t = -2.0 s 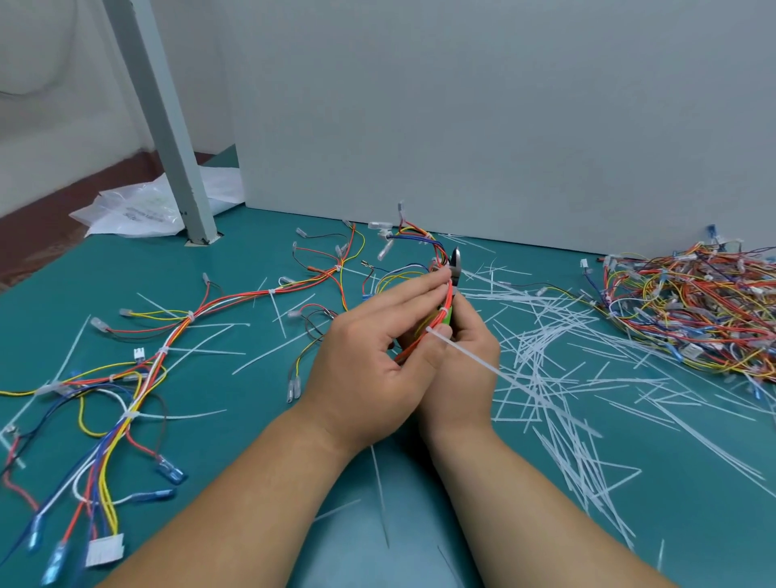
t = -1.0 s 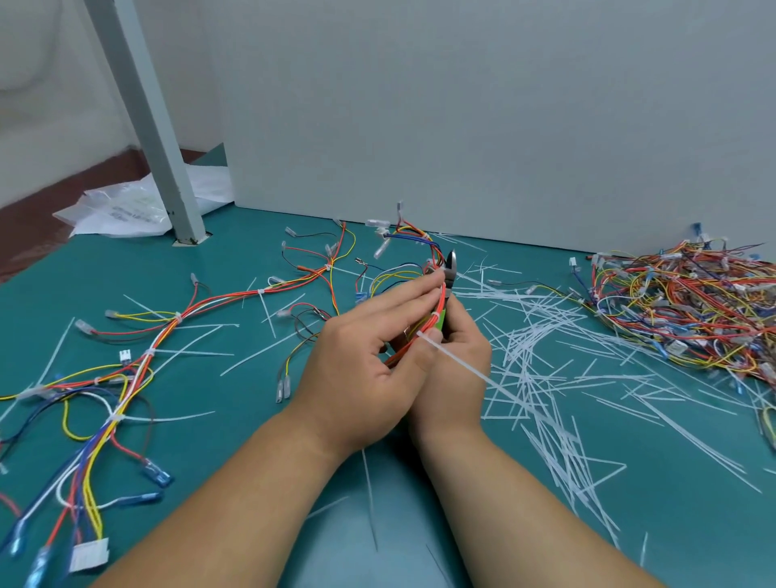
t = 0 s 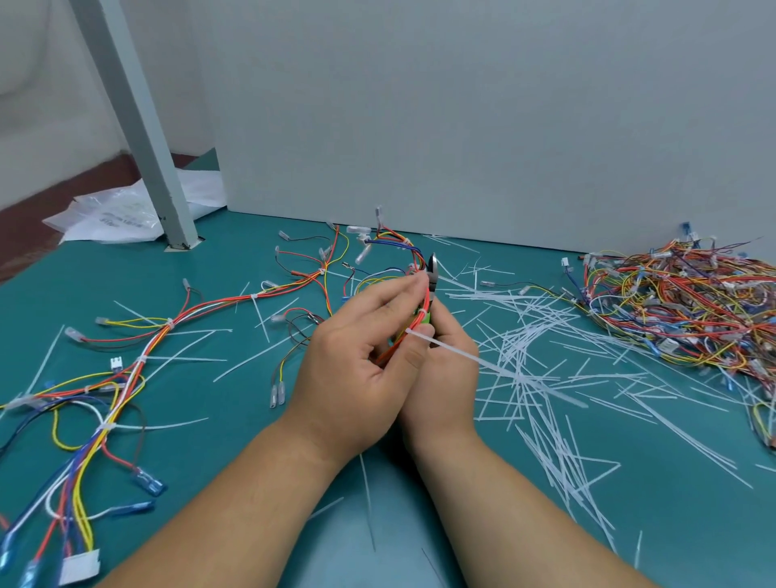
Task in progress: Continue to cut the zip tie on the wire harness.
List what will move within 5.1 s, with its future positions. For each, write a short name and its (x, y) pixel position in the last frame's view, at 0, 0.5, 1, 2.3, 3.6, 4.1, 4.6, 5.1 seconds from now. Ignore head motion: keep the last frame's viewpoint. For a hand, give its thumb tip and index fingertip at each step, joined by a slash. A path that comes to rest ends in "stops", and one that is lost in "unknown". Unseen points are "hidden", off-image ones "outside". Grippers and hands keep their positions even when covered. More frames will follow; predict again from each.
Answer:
left hand: (417, 323)/(420, 279) (414, 317)/(423, 278) (420, 340)/(428, 284) (409, 321)/(424, 285) stops
right hand: (385, 322)/(388, 316) (389, 317)/(389, 308) (392, 317)/(392, 315) (402, 319)/(393, 314) stops

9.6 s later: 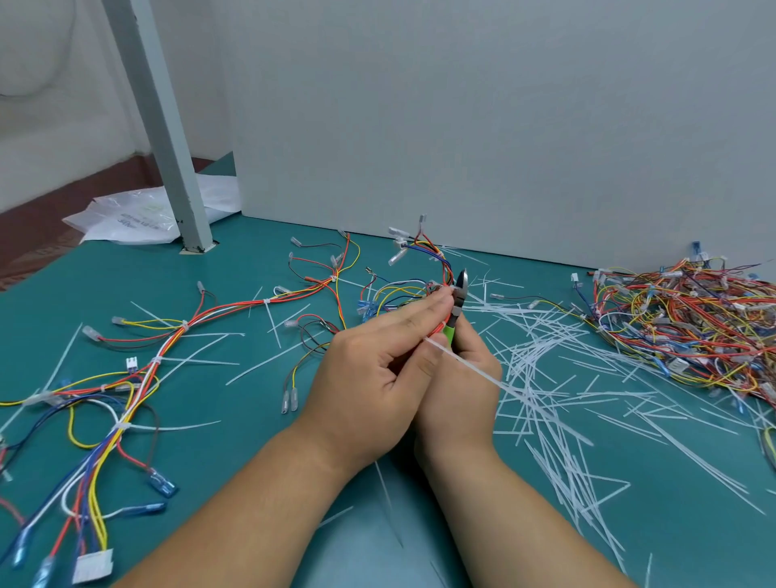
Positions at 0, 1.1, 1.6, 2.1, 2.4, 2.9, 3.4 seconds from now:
green-handled wire cutters: (452, 320) (441, 312) (433, 311) (438, 308) (430, 313) (430, 318) (436, 313)
left hand: (431, 331)/(443, 294) (422, 313)/(426, 274) (406, 307)/(410, 269) (419, 310)/(422, 274) (410, 308)/(408, 265) (403, 306)/(408, 270) (421, 315)/(422, 274)
right hand: (418, 322)/(410, 320) (421, 312)/(404, 313) (422, 315)/(405, 304) (427, 311)/(413, 292) (413, 311)/(397, 303) (416, 317)/(407, 346) (423, 315)/(405, 344)

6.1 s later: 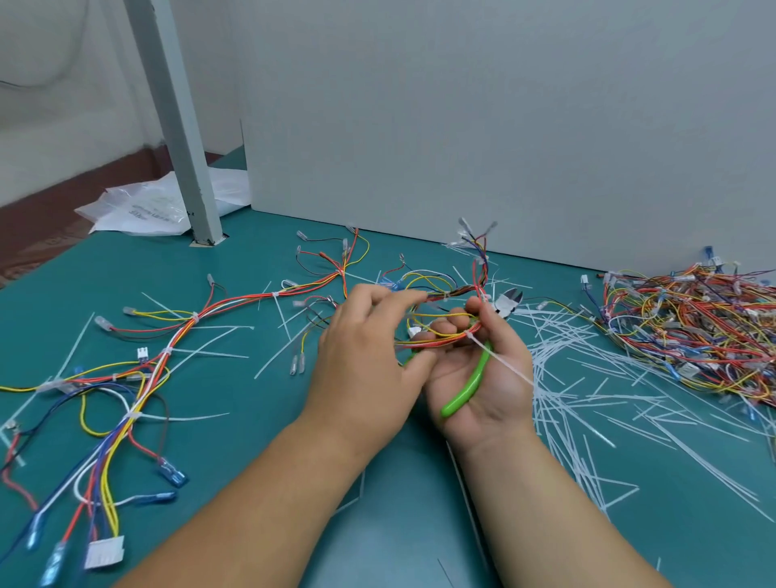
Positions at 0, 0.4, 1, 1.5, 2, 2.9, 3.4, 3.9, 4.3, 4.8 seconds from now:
multicolored wire harness: (342, 270) (342, 271) (342, 275) (342, 277) (340, 279) (348, 285) stops
green-handled wire cutters: hidden hidden (466, 341) (465, 334) (479, 339) (449, 332) (461, 324) stops
left hand: (438, 347)/(429, 292) (451, 349)/(437, 305) (399, 296)/(383, 339) (423, 331)/(437, 310) (448, 327)/(428, 287) (394, 297)/(394, 317) (407, 304)/(408, 321) (403, 299)/(405, 302) (402, 298)/(404, 296) (412, 306)/(414, 306)

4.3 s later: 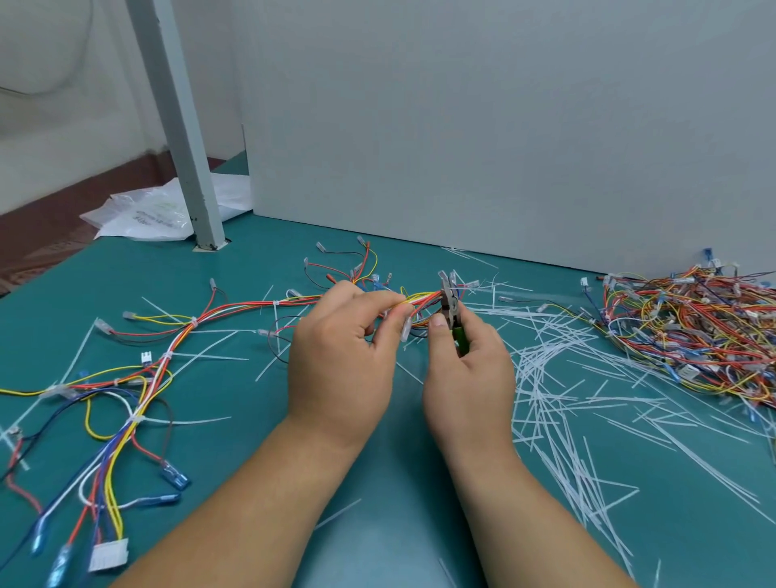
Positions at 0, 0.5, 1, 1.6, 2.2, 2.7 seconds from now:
multicolored wire harness: (349, 284) (351, 285) (385, 313) (352, 290) (410, 313) (396, 350)
green-handled wire cutters: (457, 329) (460, 329) (464, 325) (499, 328) (491, 348) (501, 348)
left hand: (402, 302)/(404, 300) (412, 309)/(414, 309) (366, 273)/(386, 267) (398, 368)/(393, 322) (430, 323)/(422, 317) (393, 330)/(421, 355)
right hand: (439, 316)/(424, 315) (441, 313)/(428, 325) (464, 305)/(446, 308) (507, 290)/(495, 288) (490, 305)/(494, 317) (508, 309)/(513, 306)

